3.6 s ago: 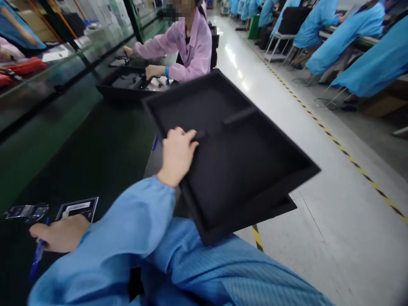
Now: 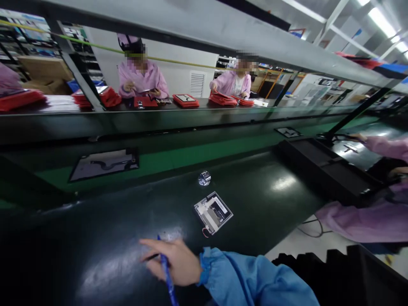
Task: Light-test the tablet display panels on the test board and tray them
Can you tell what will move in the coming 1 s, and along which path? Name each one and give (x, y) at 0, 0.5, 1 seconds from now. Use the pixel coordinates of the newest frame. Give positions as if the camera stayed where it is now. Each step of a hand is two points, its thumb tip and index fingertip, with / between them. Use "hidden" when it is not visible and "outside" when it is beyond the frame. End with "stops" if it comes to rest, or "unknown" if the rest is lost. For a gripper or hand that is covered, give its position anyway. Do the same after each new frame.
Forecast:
blue pen: (166, 270) (133, 259) (129, 253)
right hand: (146, 270)/(136, 244) (105, 264)/(118, 229) (110, 254)/(130, 214)

